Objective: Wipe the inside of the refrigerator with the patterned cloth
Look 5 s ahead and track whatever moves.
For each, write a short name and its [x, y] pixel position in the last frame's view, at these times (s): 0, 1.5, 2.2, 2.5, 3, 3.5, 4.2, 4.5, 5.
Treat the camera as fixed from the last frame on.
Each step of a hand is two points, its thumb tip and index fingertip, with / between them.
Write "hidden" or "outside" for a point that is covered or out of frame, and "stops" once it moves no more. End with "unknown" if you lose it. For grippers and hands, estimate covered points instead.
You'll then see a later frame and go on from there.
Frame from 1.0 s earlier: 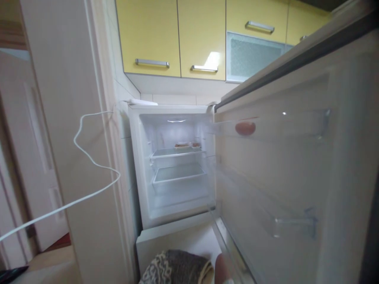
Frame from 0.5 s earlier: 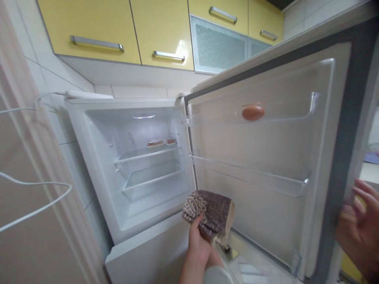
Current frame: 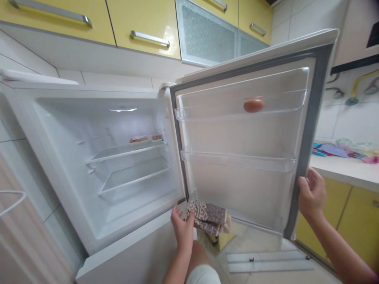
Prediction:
brown patterned cloth: [208, 217] [243, 216] [233, 216] [208, 213] [217, 214] [256, 216] [256, 206] [234, 206] [219, 204]
white refrigerator door: [240, 150] [236, 145] [236, 145] [236, 145] [236, 145] [235, 142] stops
left hand: [190, 208]/[179, 204] [247, 222]/[247, 213] [188, 219]/[193, 200] [186, 220]/[191, 199] [192, 215]/[196, 200] [198, 209]/[202, 202] [204, 204]/[205, 204] [204, 204]/[205, 202] [197, 204]/[200, 196]
right hand: [297, 176]/[305, 166] [222, 201]/[216, 195] [225, 218]/[226, 212] [197, 209]/[198, 205] [206, 217]/[208, 209] [245, 219]/[244, 210] [248, 210]/[246, 200] [224, 209]/[225, 201] [209, 208]/[206, 202]

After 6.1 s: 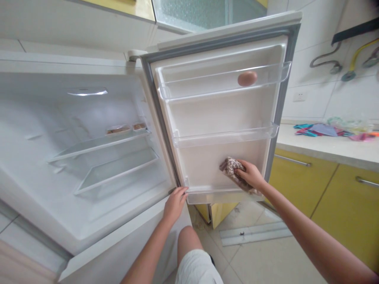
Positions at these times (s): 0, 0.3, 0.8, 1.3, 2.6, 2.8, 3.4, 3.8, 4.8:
brown patterned cloth: [238, 174] [212, 187] [217, 193] hidden [199, 163] [202, 171] [242, 151] [222, 153] [249, 166]
right hand: [235, 171]/[232, 164] [209, 191]/[206, 186] [215, 191]/[211, 190] unknown

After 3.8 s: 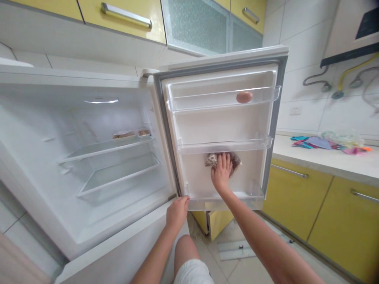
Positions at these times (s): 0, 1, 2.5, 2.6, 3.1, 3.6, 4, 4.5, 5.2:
brown patterned cloth: [223, 162] [248, 175] [200, 165] [201, 174] [240, 177] [229, 166] [198, 196] [213, 195] [244, 187]
right hand: [215, 167]/[220, 155] [246, 184]/[247, 190] [197, 179]/[189, 175] [200, 189]/[197, 189] [238, 190]/[237, 192] [229, 177]/[224, 167] [194, 191]/[194, 191] [207, 193]/[213, 196] [247, 185]/[240, 181]

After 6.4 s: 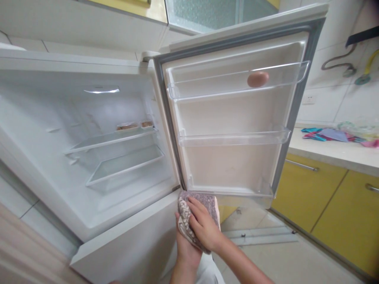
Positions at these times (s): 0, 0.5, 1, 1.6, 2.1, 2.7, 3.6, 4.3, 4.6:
brown patterned cloth: [199, 216] [168, 210] [195, 208] [226, 207] [206, 205] [257, 218] [266, 216] [218, 205] [226, 204]
white refrigerator door: [233, 126] [233, 126] [234, 125] [233, 124] [235, 123] [237, 123] [237, 119] stops
left hand: [178, 216]/[189, 207] [154, 209]/[161, 196] unknown
right hand: [189, 215]/[184, 203] [254, 191]/[252, 186] [260, 196]/[255, 195] [260, 198]/[255, 194] [263, 201]/[256, 195] [272, 206]/[266, 190] [269, 220]/[269, 209] [212, 203]/[211, 200] [225, 200]/[227, 198]

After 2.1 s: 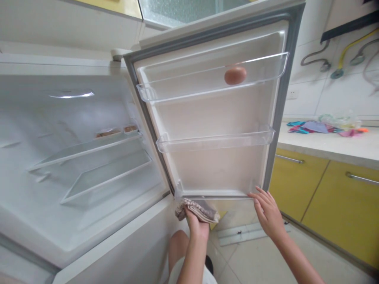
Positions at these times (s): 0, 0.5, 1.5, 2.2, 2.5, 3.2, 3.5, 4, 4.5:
brown patterned cloth: [197, 211] [249, 220] [257, 217] [209, 210] [217, 208] [279, 180] [291, 138] [262, 129] [258, 131]
white refrigerator door: [214, 126] [214, 127] [208, 131] stops
left hand: [186, 205]/[195, 197] [236, 210]/[252, 204] [241, 207]/[248, 209] [196, 201]/[198, 196] [196, 202]/[198, 196] [195, 203]/[196, 194] [193, 201]/[198, 193] [200, 204]/[206, 191] [257, 207]/[263, 190]
right hand: [254, 202]/[246, 196] [262, 207]/[255, 190] [259, 221]/[260, 209] [203, 209]/[201, 205] [216, 204]/[218, 201] [274, 182]/[281, 178] [285, 143]/[293, 136] [255, 138]/[264, 120] [254, 140]/[258, 124]

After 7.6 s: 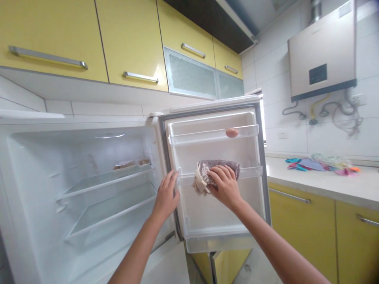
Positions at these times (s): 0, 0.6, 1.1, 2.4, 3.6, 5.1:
brown patterned cloth: [214, 175] [256, 172] [221, 181] hidden hidden [191, 172]
left hand: [175, 190]/[179, 173] [182, 187]/[187, 174] [179, 187]/[187, 174] [187, 186]/[186, 174] [189, 184]/[187, 176] [190, 188]/[188, 175]
right hand: [210, 183]/[207, 174] [251, 170]/[267, 169] [220, 176]/[216, 177] unknown

